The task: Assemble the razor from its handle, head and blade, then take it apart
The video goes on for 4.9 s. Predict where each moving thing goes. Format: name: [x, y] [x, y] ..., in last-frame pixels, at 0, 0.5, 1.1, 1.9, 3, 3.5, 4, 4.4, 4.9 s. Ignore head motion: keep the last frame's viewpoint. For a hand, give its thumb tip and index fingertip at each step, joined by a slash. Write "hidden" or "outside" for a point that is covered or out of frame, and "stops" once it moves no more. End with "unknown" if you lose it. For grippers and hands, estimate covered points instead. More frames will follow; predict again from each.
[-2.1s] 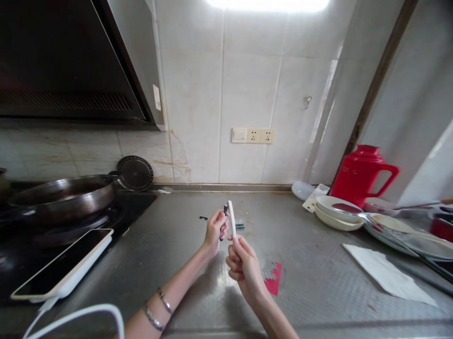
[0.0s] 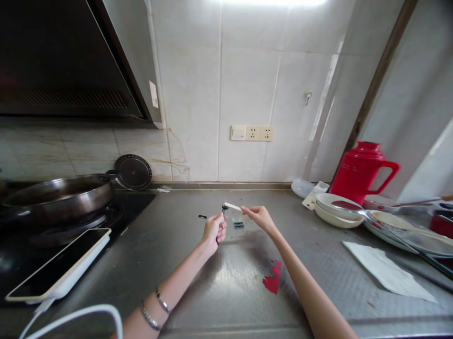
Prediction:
black and silver razor handle: [221, 225] [214, 219] [214, 219] [215, 221] [215, 222] [216, 222] [214, 224] [215, 222] [227, 219]
white toothbrush: [241, 209] [244, 208] [227, 241] stops
black and green razor cartridge: [238, 223] [238, 223] [238, 223] [238, 223] [238, 223] [237, 222] [233, 210] [231, 207] [227, 206]
left hand: [224, 212]/[225, 217] [217, 205]/[218, 211] [218, 206]/[219, 212] [219, 210]/[220, 214] [220, 210]/[221, 214] [220, 211]/[221, 216] [217, 212]/[218, 216] [217, 213]/[220, 213] [231, 221]/[229, 219]
right hand: [243, 209]/[244, 216] [244, 211]/[240, 218] [232, 236]/[234, 237] [240, 221]/[238, 222] [240, 222]/[239, 225] [240, 221]/[238, 224] [238, 212]/[234, 214] [237, 210]/[230, 207] [235, 207]/[228, 206]

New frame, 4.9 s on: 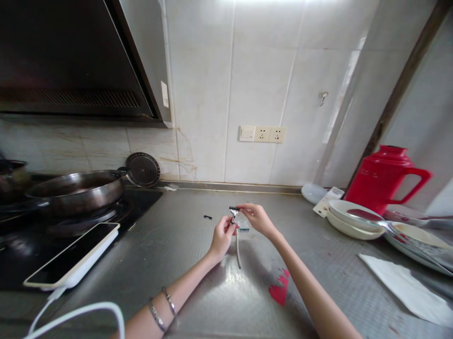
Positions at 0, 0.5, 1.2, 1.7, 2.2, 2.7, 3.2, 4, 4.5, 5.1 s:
black and silver razor handle: [233, 221] [234, 222] [235, 222] [234, 222] [233, 224] [225, 224] [230, 226] [229, 234] stops
black and green razor cartridge: [234, 208] [233, 209] [234, 209] [233, 209] [232, 207] [220, 205] [227, 214] [227, 220] stops
left hand: [237, 224]/[236, 221] [238, 224]/[236, 221] [238, 224]/[236, 222] [238, 224]/[237, 222] [238, 221]/[238, 220] [229, 216]/[226, 218] [217, 209]/[218, 216] [208, 207]/[210, 213] [209, 217]/[205, 213] [212, 218]/[210, 212]
right hand: [242, 209]/[235, 208] [241, 210]/[234, 209] [242, 211]/[235, 210] [242, 212]/[235, 212] [242, 210]/[236, 206] [223, 227]/[228, 232] [231, 229]/[232, 239] [231, 236]/[233, 238] [238, 223]/[241, 231] [244, 221]/[244, 227]

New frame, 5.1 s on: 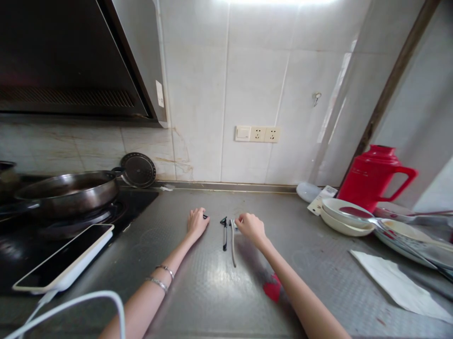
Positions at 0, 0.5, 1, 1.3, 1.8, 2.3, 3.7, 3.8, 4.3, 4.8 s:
black and silver razor handle: [225, 234] [225, 234] [225, 234] [225, 234] [225, 234] [225, 234] [225, 234] [226, 233] [226, 232] [226, 223]
black and green razor cartridge: [205, 217] [222, 216] [226, 216] [227, 216] [227, 218] [225, 217] [239, 225] [239, 225] [239, 225] hidden
black and green razor cartridge: [223, 219] [223, 219] [223, 219] [223, 219] [223, 219] [223, 219] [223, 220] [224, 220] [224, 220] [226, 210]
left hand: [208, 218]/[206, 212] [224, 221]/[225, 211] [229, 224]/[230, 212] [224, 218]/[227, 213] [223, 216]/[224, 220] [221, 215]/[223, 220] [228, 233]/[223, 238] [229, 233]/[223, 238] [227, 236]/[224, 239] [227, 229]/[224, 231]
right hand: [240, 220]/[240, 226] [230, 216]/[229, 215] [228, 217]/[227, 217] [231, 215]/[228, 216] [232, 212]/[229, 215] [230, 220]/[227, 218] [244, 225]/[242, 225] [245, 223]/[242, 224] [243, 219]/[239, 220] [227, 219]/[228, 219]

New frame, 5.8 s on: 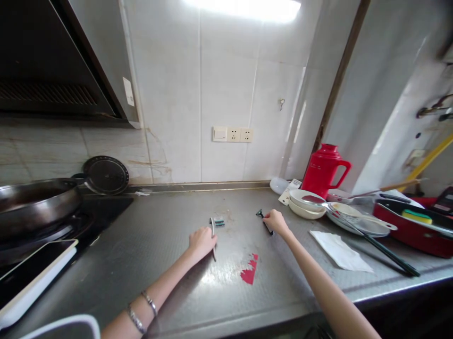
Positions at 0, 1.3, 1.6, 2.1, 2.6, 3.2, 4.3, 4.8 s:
white toothbrush: [213, 238] [274, 217] [278, 226] [277, 225] [277, 230] stops
clear plastic blade case: [219, 221] [220, 221] [219, 221] [219, 221] [226, 225] [251, 223] [283, 221] [283, 223]
left hand: [214, 235]/[210, 239] [221, 225]/[219, 218] [219, 226]/[218, 214] [218, 227]/[219, 216] [225, 233]/[226, 216] [222, 236]/[221, 219] [193, 221]/[193, 214] [174, 221]/[173, 218]
right hand: [266, 220]/[264, 220] [269, 210]/[268, 213] [275, 219]/[275, 220] [272, 218]/[273, 219] [244, 228]/[239, 216] [255, 231]/[250, 219] [286, 221]/[281, 212] [243, 212]/[240, 207]

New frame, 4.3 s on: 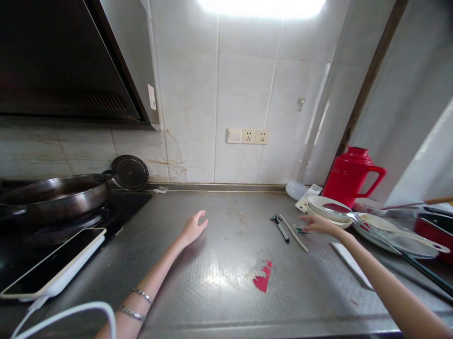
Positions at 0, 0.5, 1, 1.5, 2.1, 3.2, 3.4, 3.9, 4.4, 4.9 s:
black and silver razor handle: [281, 230] [281, 230] [281, 230] [281, 230] [282, 231] [242, 219] [235, 222] [215, 230] [210, 228] [209, 229]
black and green razor cartridge: [273, 218] [273, 218] [273, 218] [273, 218] [274, 218] [234, 207] [228, 211] [214, 215] [211, 215] [209, 215]
left hand: [206, 220]/[207, 213] [188, 218]/[187, 216] [191, 225]/[190, 219] [190, 225]/[190, 219] [190, 224]/[190, 218] [234, 218]/[233, 227] [237, 218]/[234, 229] [216, 226]/[214, 230] [211, 226]/[208, 230] [214, 226]/[209, 230]
right hand: [304, 229]/[298, 219] [257, 215]/[253, 210] [248, 223]/[246, 221] [249, 224]/[246, 221] [284, 223]/[279, 220] [247, 227]/[245, 230] [240, 229]/[239, 232] [261, 226]/[263, 237] [294, 232]/[299, 235] [291, 234]/[295, 239]

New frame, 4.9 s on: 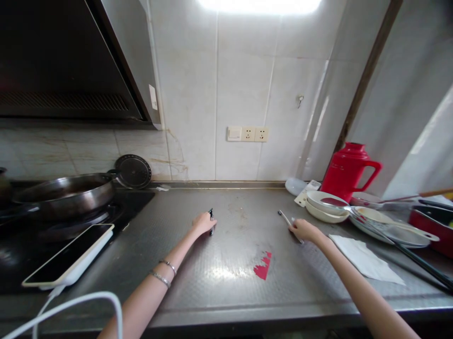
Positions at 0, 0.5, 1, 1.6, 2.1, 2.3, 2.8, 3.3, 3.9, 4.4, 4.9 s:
white toothbrush: [291, 226] [250, 223] [226, 224] stops
clear plastic blade case: [299, 223] [299, 223] [299, 223] [299, 223] [300, 222] [300, 221] [286, 214] [236, 216] stops
left hand: [216, 221]/[211, 225] [216, 219]/[213, 223] [219, 219]/[215, 223] [206, 212]/[205, 218] [206, 213]/[205, 220] [206, 213]/[205, 220] [207, 213]/[206, 220] [206, 214]/[206, 220] [205, 216]/[205, 220] [201, 211]/[201, 215] [193, 214]/[188, 210]
right hand: [290, 227]/[294, 232] [250, 225]/[253, 230] [225, 224]/[228, 227] [249, 215]/[250, 215] unknown

